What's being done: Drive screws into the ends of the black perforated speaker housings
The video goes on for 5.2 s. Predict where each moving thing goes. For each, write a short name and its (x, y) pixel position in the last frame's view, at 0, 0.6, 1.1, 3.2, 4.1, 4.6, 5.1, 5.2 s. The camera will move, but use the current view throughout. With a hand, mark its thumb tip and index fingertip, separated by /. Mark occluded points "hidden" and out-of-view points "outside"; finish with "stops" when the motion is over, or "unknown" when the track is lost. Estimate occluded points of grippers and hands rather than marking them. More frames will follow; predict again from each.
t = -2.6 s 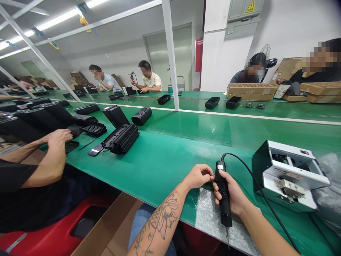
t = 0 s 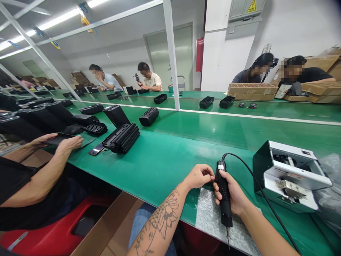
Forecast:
black electric screwdriver: (225, 196) (225, 196) (225, 196) hidden outside hidden outside outside
black perforated speaker housing: (149, 117) (149, 117) (149, 117) (172, 124) (241, 239) (241, 246) (235, 245) (235, 244)
left hand: (210, 180)/(213, 177) (210, 179)/(213, 177) (209, 179)/(213, 177) (169, 134)/(158, 126) (206, 225)/(200, 182) (210, 231)/(206, 193) stops

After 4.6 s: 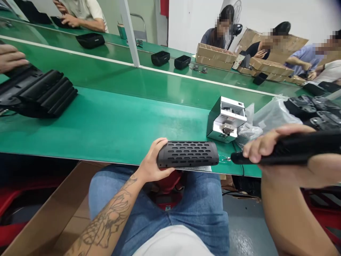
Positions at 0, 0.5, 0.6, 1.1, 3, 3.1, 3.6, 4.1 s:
black electric screwdriver: (288, 149) (274, 154) (272, 155) (268, 156) (268, 147) (261, 156) (240, 147) (229, 149)
black perforated speaker housing: (188, 154) (183, 155) (183, 155) (184, 153) (185, 153) (184, 155) (179, 156) (176, 156)
right hand: (323, 156)/(277, 132) (289, 165)/(257, 144) (283, 167)/(252, 147) (283, 174)/(247, 153) (334, 137)/(280, 125) (310, 160)/(261, 136) (250, 156)/(223, 141) (223, 164)/(208, 148)

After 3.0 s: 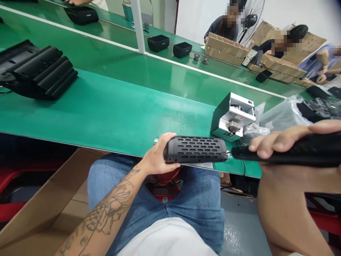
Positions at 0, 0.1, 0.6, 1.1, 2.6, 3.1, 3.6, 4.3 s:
black electric screwdriver: (290, 151) (288, 160) (264, 148) (252, 149) (262, 145) (271, 117) (251, 162) (208, 144)
left hand: (177, 164)/(176, 135) (177, 164)/(176, 135) (178, 165)/(176, 136) (179, 165)/(177, 136) (180, 165)/(177, 136) (181, 166)/(177, 136) (182, 167)/(177, 137) (183, 169)/(178, 137)
right hand: outside/(309, 127) outside/(289, 138) (278, 159)/(241, 140) (241, 165)/(223, 146) (299, 136)/(258, 128) (275, 106)/(267, 110) unknown

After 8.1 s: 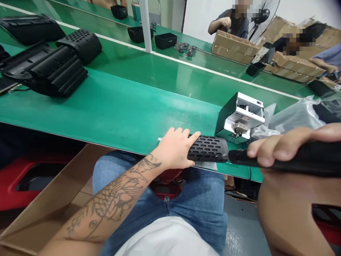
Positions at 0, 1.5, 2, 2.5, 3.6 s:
black electric screwdriver: (290, 158) (275, 134) (288, 118) hidden (206, 136)
left hand: (194, 162)/(198, 134) (194, 162)/(198, 135) (193, 161)/(199, 137) (182, 163)/(183, 133) (181, 164)/(181, 136)
right hand: outside/(316, 134) (314, 121)/(282, 115) (286, 110)/(282, 112) unknown

